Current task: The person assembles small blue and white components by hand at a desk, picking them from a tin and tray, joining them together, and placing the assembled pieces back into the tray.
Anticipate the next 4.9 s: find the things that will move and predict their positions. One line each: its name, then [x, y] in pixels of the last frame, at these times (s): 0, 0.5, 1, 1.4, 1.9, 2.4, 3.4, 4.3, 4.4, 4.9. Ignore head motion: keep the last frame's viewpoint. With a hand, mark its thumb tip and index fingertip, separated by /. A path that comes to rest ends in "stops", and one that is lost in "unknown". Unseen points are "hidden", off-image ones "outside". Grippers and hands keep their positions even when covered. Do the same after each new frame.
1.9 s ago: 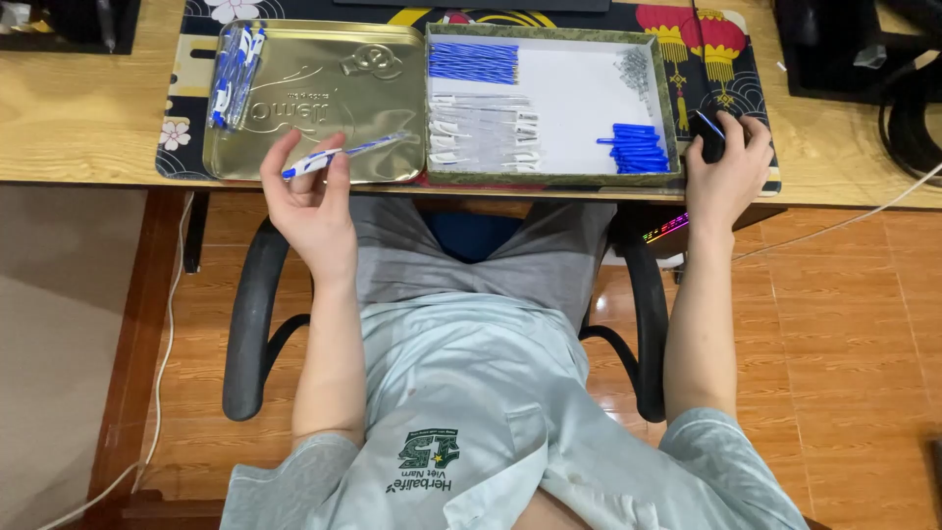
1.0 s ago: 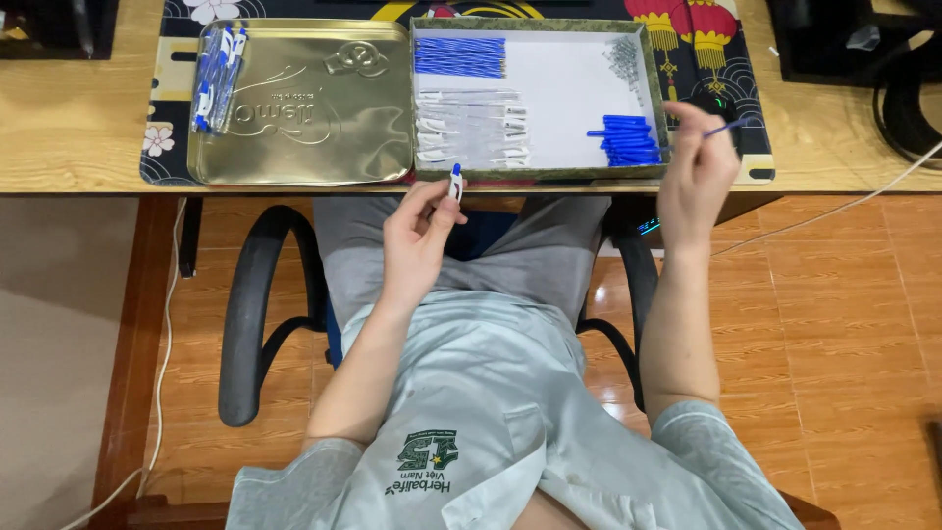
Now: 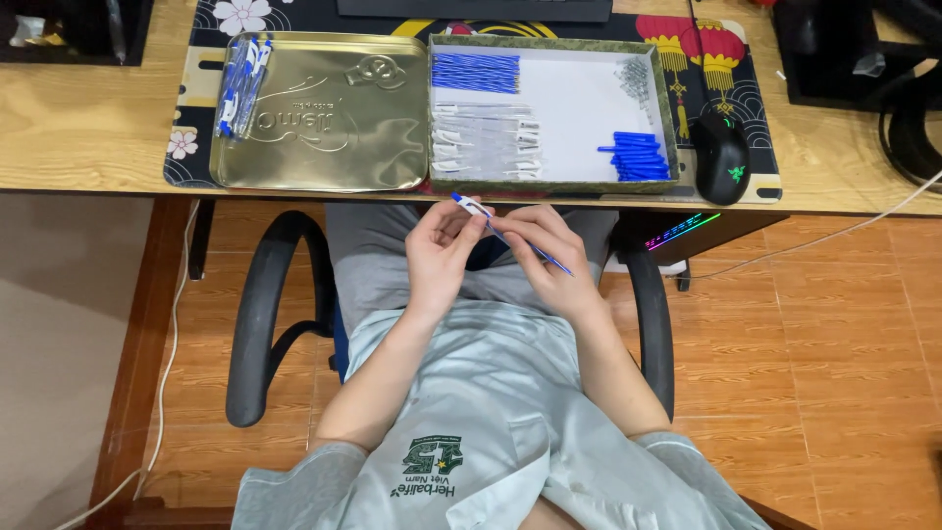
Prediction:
thin blue ink refill: [536, 249] [584, 208] [576, 237] [672, 124] [650, 126] [562, 240] [618, 31] [508, 75] [509, 78] [523, 60]
clear pen with white clip: [484, 218] [497, 237] [523, 243] [525, 251] [524, 240] [500, 228] [546, 75] [467, 95] stops
blue pen plunger: [456, 197] [490, 213] [538, 234] [637, 137] [632, 140] hidden hidden hidden hidden hidden
thin blue ink refill: hidden hidden hidden hidden hidden hidden [526, 194] [515, 182] [506, 176] [469, 146]
left hand: [483, 217]/[478, 197] [508, 235]/[503, 217] [523, 250]/[530, 240] [527, 261]/[532, 249] [522, 250]/[533, 229] [477, 217]/[478, 199] [508, 237]/[518, 236] [492, 222]/[503, 225] [486, 218]/[498, 221] [460, 197]/[471, 197]
right hand: [509, 233]/[494, 222] [573, 212]/[550, 197] [536, 229]/[532, 223] [646, 137]/[647, 139] [636, 143]/[635, 141] [542, 256]/[530, 233] [575, 41]/[554, 48] [489, 88]/[489, 92] [489, 89]/[489, 94] [492, 89]/[476, 101]

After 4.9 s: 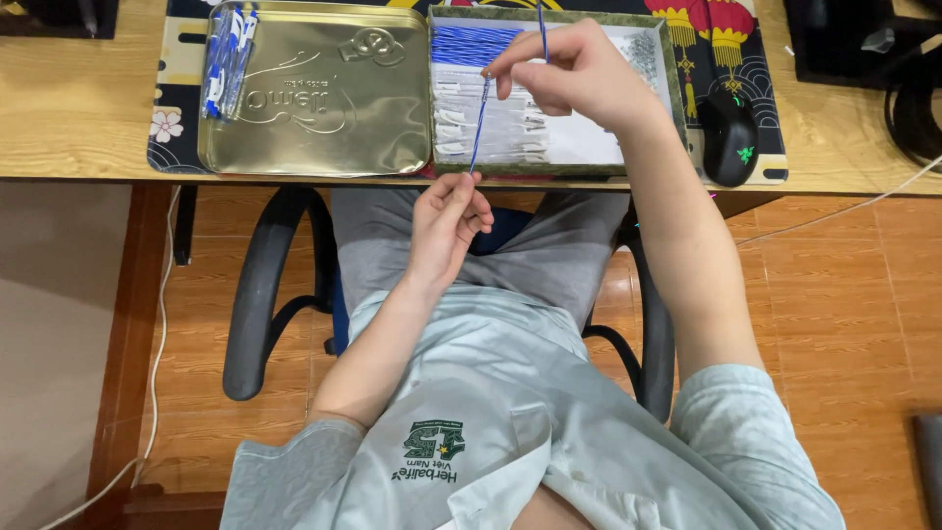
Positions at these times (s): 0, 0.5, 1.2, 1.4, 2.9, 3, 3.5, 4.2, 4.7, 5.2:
thin blue ink refill: [542, 32] hidden hidden hidden [658, 14] [668, 14] [748, 23] [709, 87] [565, 200] [542, 227]
clear pen with white clip: hidden hidden hidden hidden hidden hidden [241, 22] [413, 75] [478, 173] [487, 183]
blue pen plunger: hidden hidden hidden hidden hidden hidden hidden [440, 39] [484, 131] [458, 146]
thin blue ink refill: [480, 125] [487, 121] [471, 71] [479, 36] hidden hidden hidden hidden hidden hidden
left hand: [469, 179]/[479, 179] [469, 178]/[478, 180] [437, 87]/[440, 92] [443, 34]/[440, 39] [461, 45]/[454, 50] [445, 36]/[432, 39] [252, 56]/[232, 51] [410, 87]/[412, 61] [481, 173]/[480, 156] [485, 184]/[484, 166]

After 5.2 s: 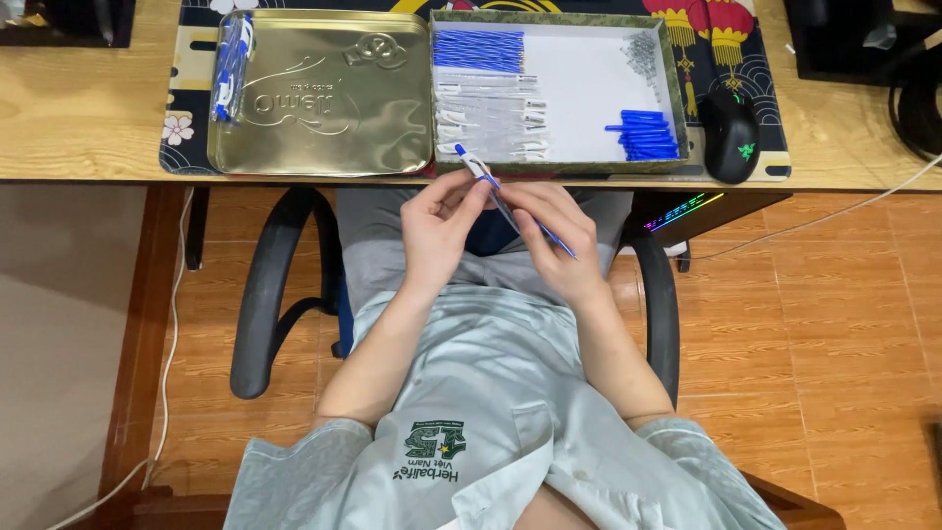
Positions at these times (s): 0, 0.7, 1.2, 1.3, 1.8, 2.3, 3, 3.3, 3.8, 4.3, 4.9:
thin blue ink refill: [540, 227] [560, 199] [624, 199] [652, 179] [686, 118] [670, 126] [584, 206] [629, 164] [664, 67] [539, 54] [515, 70]
clear pen with white clip: [487, 185] [521, 203] [540, 220] [541, 220] [533, 207] [526, 203] [530, 202] [556, 190] [581, 83] [491, 76] [482, 82]
blue pen plunger: [459, 150] [527, 194] [572, 187] [601, 162] [642, 118] [643, 119] hidden hidden hidden hidden hidden
left hand: [486, 187]/[484, 169] [526, 217]/[518, 195] [538, 227]/[545, 213] [538, 229]/[543, 214] [532, 221]/[535, 206] [526, 217]/[527, 206] [501, 205]/[509, 190] [518, 220]/[533, 215] [524, 222]/[546, 219] [531, 226]/[552, 229] [523, 219]/[544, 220]
right hand: [518, 205]/[502, 190] [535, 197]/[523, 180] [579, 176]/[566, 170] [605, 155]/[594, 147] [663, 123]/[659, 115] [653, 143]/[652, 143] [562, 217]/[549, 191] [563, 188]/[563, 169] [585, 66]/[582, 59] [511, 70]/[519, 72] [500, 85]/[502, 84]

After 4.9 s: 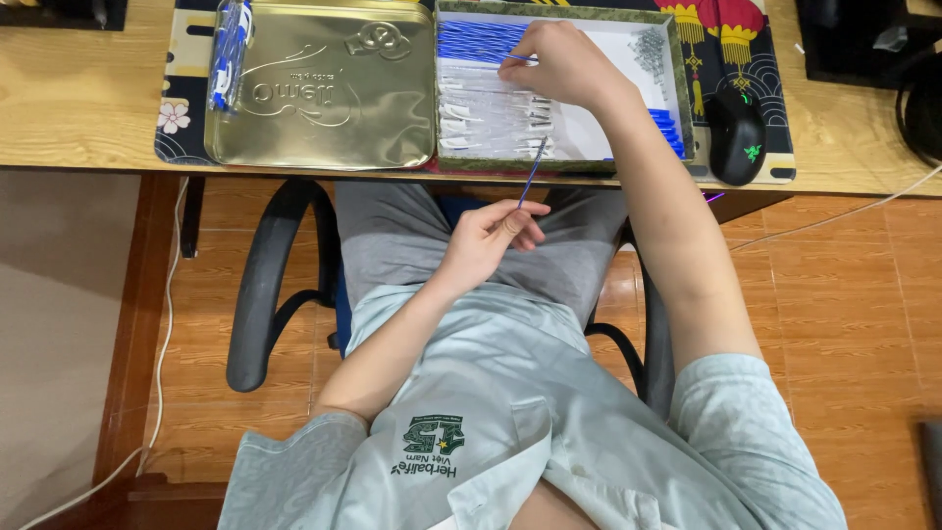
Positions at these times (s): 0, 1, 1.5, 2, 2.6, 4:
thin blue ink refill: [520, 59] hidden hidden hidden [538, 12] [543, 0]
thin blue ink refill: [531, 175] [503, 134] [523, 153] [514, 120] [496, 15] hidden
left hand: [524, 211]/[546, 212] [503, 186]/[522, 185] [515, 197]/[526, 188] [506, 176]/[526, 172] [411, 128]/[427, 112] [266, 77]/[236, 80]
right hand: [504, 74]/[506, 73] [574, 37]/[572, 34] unknown

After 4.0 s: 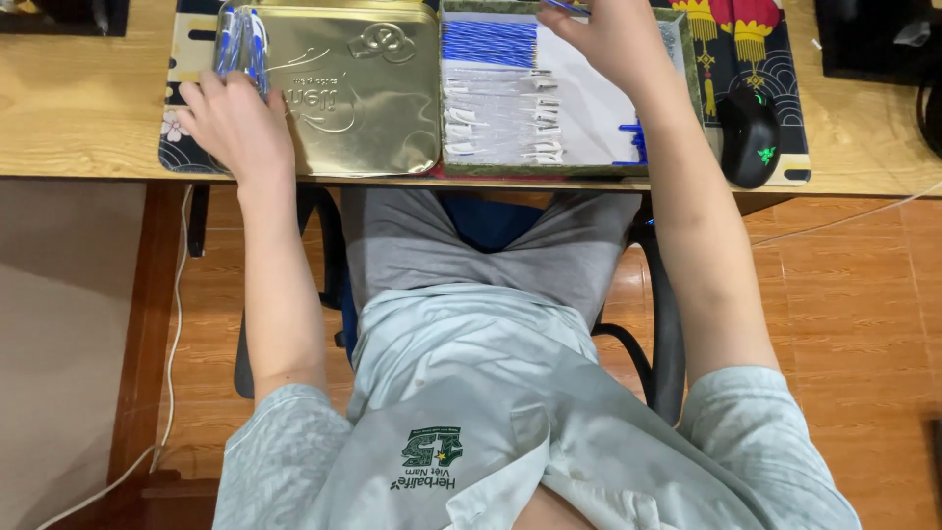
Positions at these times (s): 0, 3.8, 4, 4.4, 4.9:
thin blue ink refill: [564, 6] hidden hidden hidden [591, 251]
clear pen with white clip: [243, 52] hidden hidden [586, 230] [531, 209]
blue pen plunger: hidden hidden hidden [590, 217] [540, 182]

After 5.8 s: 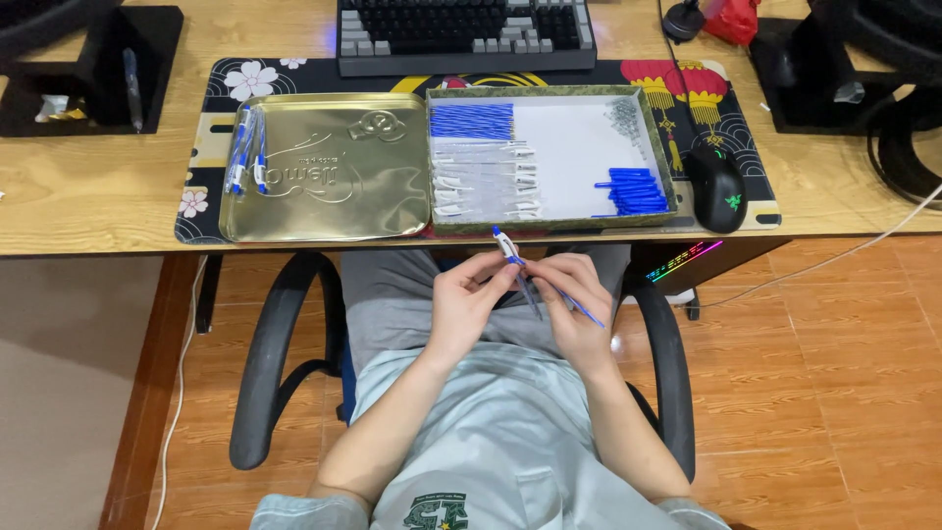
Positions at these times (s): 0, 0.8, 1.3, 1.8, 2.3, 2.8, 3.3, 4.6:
thin blue ink refill: [568, 297] [612, 261] [610, 273] [661, 205] [657, 201] [656, 210] [598, 251] hidden
clear pen with white clip: [517, 268] [530, 270] [540, 281] [541, 284] [541, 278] [528, 289] [546, 253] [508, 115]
blue pen plunger: [496, 231] [536, 256] [557, 271] [623, 180] [627, 175] [627, 175] [627, 175] hidden
left hand: [514, 269]/[514, 253] [534, 286]/[530, 268] [539, 291]/[540, 276] [538, 292]/[540, 279] [537, 289]/[540, 276] [526, 289]/[522, 243] [502, 260]/[510, 244] [533, 293]/[544, 296]
right hand: [535, 275]/[528, 265] [581, 260]/[560, 240] [561, 261]/[554, 256] [631, 191]/[627, 178] [643, 209]/[637, 192] [629, 214]/[624, 211] [573, 261]/[569, 241] [518, 156]/[501, 124]

